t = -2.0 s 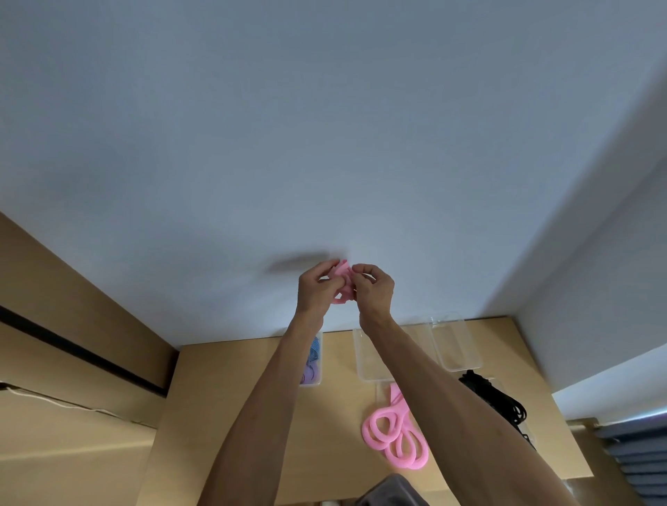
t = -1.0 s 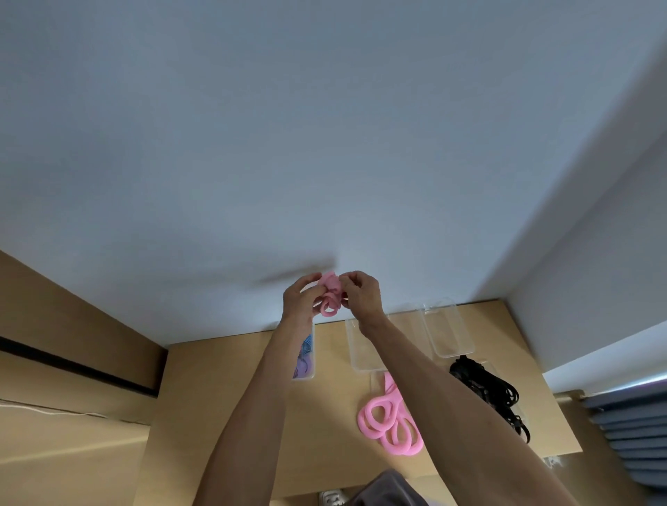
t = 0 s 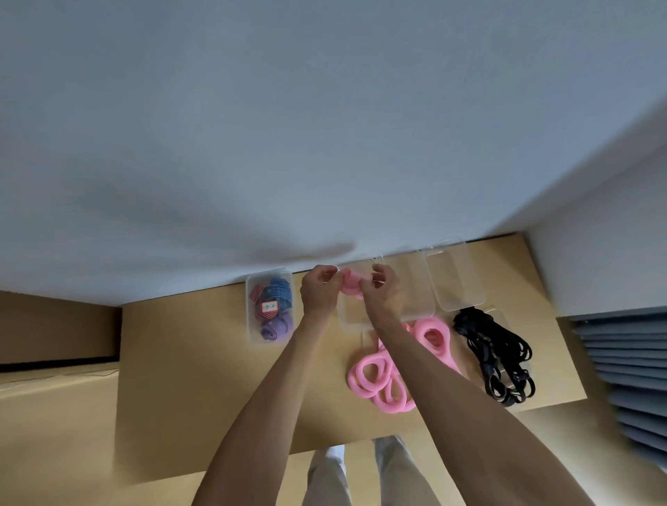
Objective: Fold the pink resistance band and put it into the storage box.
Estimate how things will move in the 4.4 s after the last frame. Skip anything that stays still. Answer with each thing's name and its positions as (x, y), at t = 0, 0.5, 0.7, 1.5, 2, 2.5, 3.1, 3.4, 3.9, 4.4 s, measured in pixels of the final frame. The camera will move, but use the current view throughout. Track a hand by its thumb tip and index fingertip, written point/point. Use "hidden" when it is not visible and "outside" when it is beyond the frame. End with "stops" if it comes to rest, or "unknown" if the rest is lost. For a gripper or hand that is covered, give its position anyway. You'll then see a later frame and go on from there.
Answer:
pink figure-eight resistance band: (373, 368) (373, 368) (373, 368) (373, 368) (382, 359) (374, 360) (373, 363) (372, 349) (382, 317) (333, 281)
left hand: (342, 272)/(338, 273) (341, 278)/(346, 272) (339, 283)/(345, 271) (334, 322)/(340, 312) (367, 372)/(360, 364) (367, 353)/(367, 358) (362, 387)/(356, 382) (366, 363)/(362, 356) (381, 323)/(386, 310) (327, 261)/(315, 294)
right hand: (364, 282)/(369, 270) (367, 278)/(360, 270) (372, 287)/(366, 275) (393, 335)/(386, 318) (404, 366)/(399, 355) (378, 367)/(373, 356) (372, 389)/(368, 376) (362, 364)/(364, 370) (388, 306)/(381, 325) (332, 273)/(332, 270)

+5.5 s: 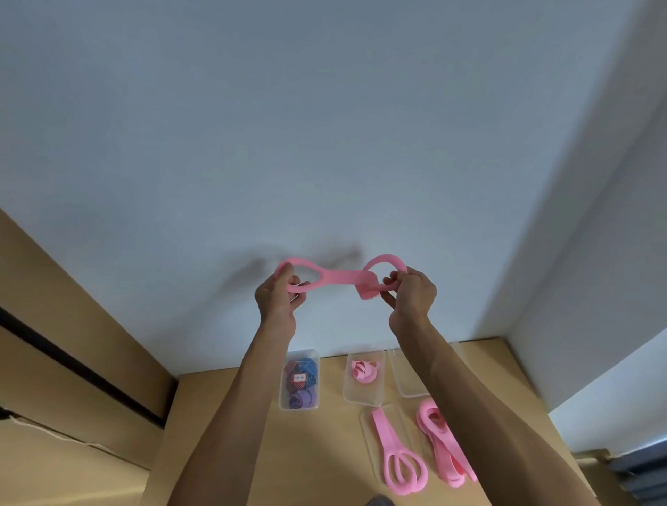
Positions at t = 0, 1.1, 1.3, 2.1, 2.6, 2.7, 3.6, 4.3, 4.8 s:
pink figure-eight resistance band: (344, 276) (339, 279) (326, 284) (347, 290) (334, 282) (333, 279) (347, 290) (366, 365) (362, 377)
left hand: (292, 268)/(293, 273) (323, 276)/(321, 275) (318, 286)/(311, 284) (341, 283)/(349, 280) (329, 270)/(332, 276) (329, 265)/(335, 270) (325, 285)/(333, 285) (353, 362)/(350, 355) (350, 387)/(355, 378)
right hand: (399, 288)/(394, 271) (360, 308)/(346, 318) (368, 326)/(367, 321) (356, 272)/(345, 286) (333, 262)/(331, 277) (331, 262)/(329, 277) (375, 283)/(363, 282) (374, 361)/(381, 350) (374, 368)/(375, 354)

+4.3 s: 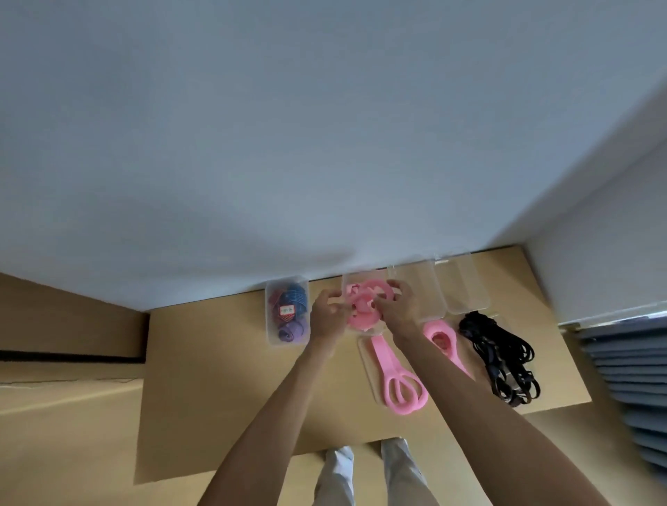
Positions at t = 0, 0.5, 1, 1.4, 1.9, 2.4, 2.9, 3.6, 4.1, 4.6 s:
pink figure-eight resistance band: (396, 377) (396, 377) (396, 377) (396, 377) (396, 377) (389, 370) (389, 360) (371, 261) (345, 210) (331, 230)
left hand: (350, 304)/(346, 295) (347, 322)/(352, 311) (355, 313)/(357, 295) (354, 312)/(358, 300) (372, 359)/(374, 364) (399, 406)/(390, 384) (396, 362)/(390, 378) (372, 277)/(385, 273) (337, 213)/(330, 206) (231, 255)/(230, 237)
right hand: (376, 302)/(384, 286) (374, 302)/(375, 283) (377, 323)/(370, 309) (378, 312)/(374, 307) (403, 377)/(406, 363) (400, 366)/(402, 372) (398, 351)/(399, 357) (382, 249)/(381, 273) (375, 204)/(361, 215) (422, 215)/(404, 214)

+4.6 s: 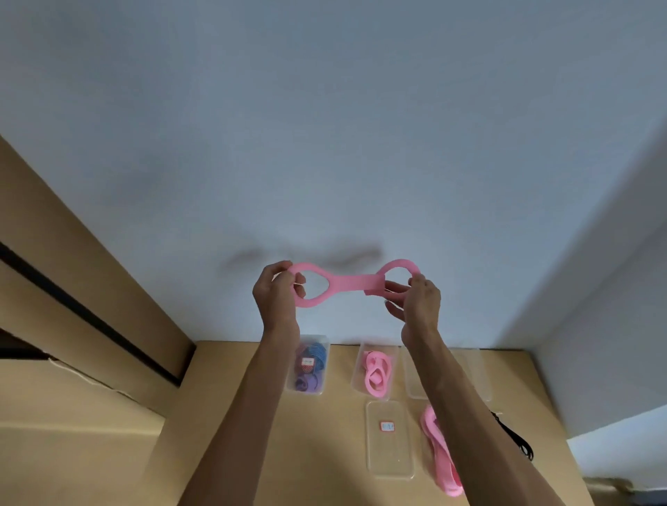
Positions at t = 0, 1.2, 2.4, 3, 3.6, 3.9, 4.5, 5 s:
pink figure-eight resistance band: (354, 283) (341, 379) (364, 332) (354, 359) (350, 378) (348, 384) (345, 369) (373, 356)
left hand: (291, 282)/(294, 270) (351, 341)/(347, 339) (318, 305)/(325, 312) (326, 327)/(331, 325) (339, 332)/(348, 353) (328, 336)/(353, 353) (330, 361)/(326, 353) (355, 359)/(353, 353)
right hand: (415, 282)/(404, 280) (350, 334)/(345, 356) (403, 337)/(389, 321) (389, 335)/(379, 334) (359, 353)/(347, 352) (375, 354)/(368, 356) (381, 355)/(374, 358) (396, 363)/(405, 364)

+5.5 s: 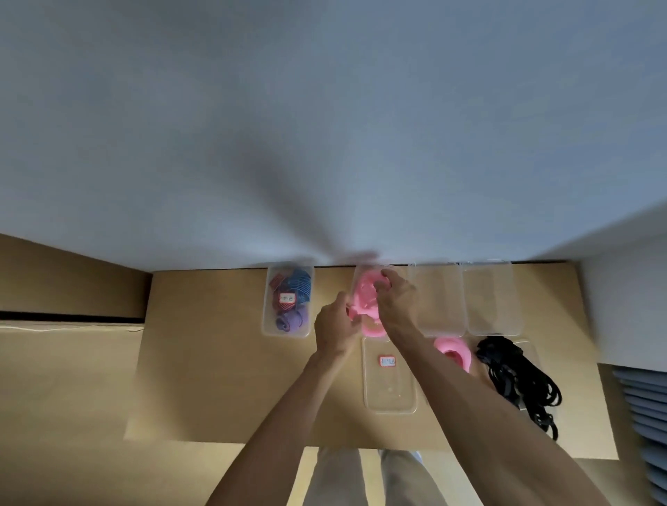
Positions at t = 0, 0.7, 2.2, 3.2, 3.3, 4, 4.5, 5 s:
clear plastic lid with label: (389, 373) (389, 373) (389, 373) (389, 373) (389, 373) (389, 373) (391, 377) (385, 388)
left hand: (360, 312)/(352, 304) (365, 311)/(365, 305) (359, 307)/(361, 289) (356, 305)/(358, 270) (351, 307)/(358, 274) (335, 316)/(339, 314) (369, 377)/(365, 378) (356, 374)/(360, 372)
right hand: (382, 285)/(378, 278) (385, 309)/(384, 297) (387, 310)/(380, 293) (389, 311)/(377, 291) (391, 314)/(379, 292) (411, 332)/(404, 316) (403, 380)/(410, 366) (416, 386)/(411, 373)

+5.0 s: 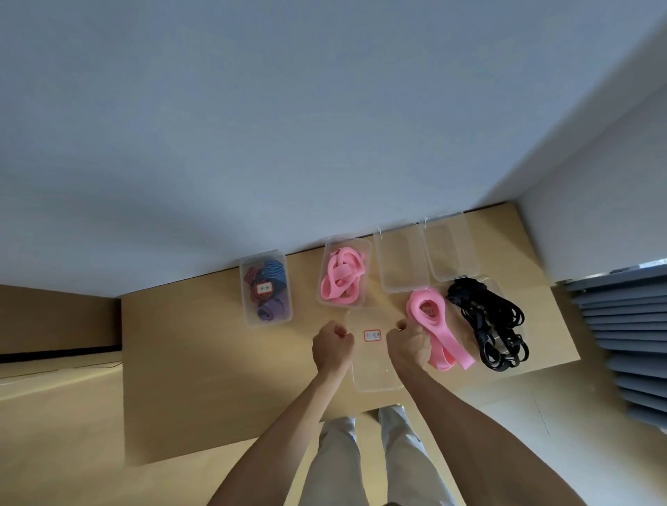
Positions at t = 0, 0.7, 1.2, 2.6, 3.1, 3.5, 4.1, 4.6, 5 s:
pink figure-eight resistance band: (343, 274) (343, 274) (343, 274) (331, 275) (331, 277) (331, 281) stops
clear plastic lid with label: (374, 349) (353, 301) (346, 302) (333, 274) (335, 277) (335, 281) stops
clear plastic storage box: (344, 272) (344, 272) (344, 272) (332, 276) (335, 278) (334, 282) stops
left hand: (345, 341)/(348, 338) (326, 280)/(330, 287) (317, 289)/(321, 295) (301, 267)/(305, 267) (307, 266)/(309, 268) (304, 269)/(308, 279) (310, 295)/(312, 309) (316, 314)/(317, 320) (312, 321)/(318, 318)
right hand: (400, 337)/(394, 328) (379, 292)/(376, 285) (375, 291)/(368, 279) (354, 252)/(348, 257) (359, 260)/(354, 255) (364, 271)/(361, 270) (357, 301)/(359, 305) (372, 309)/(365, 303) (371, 313)/(368, 295)

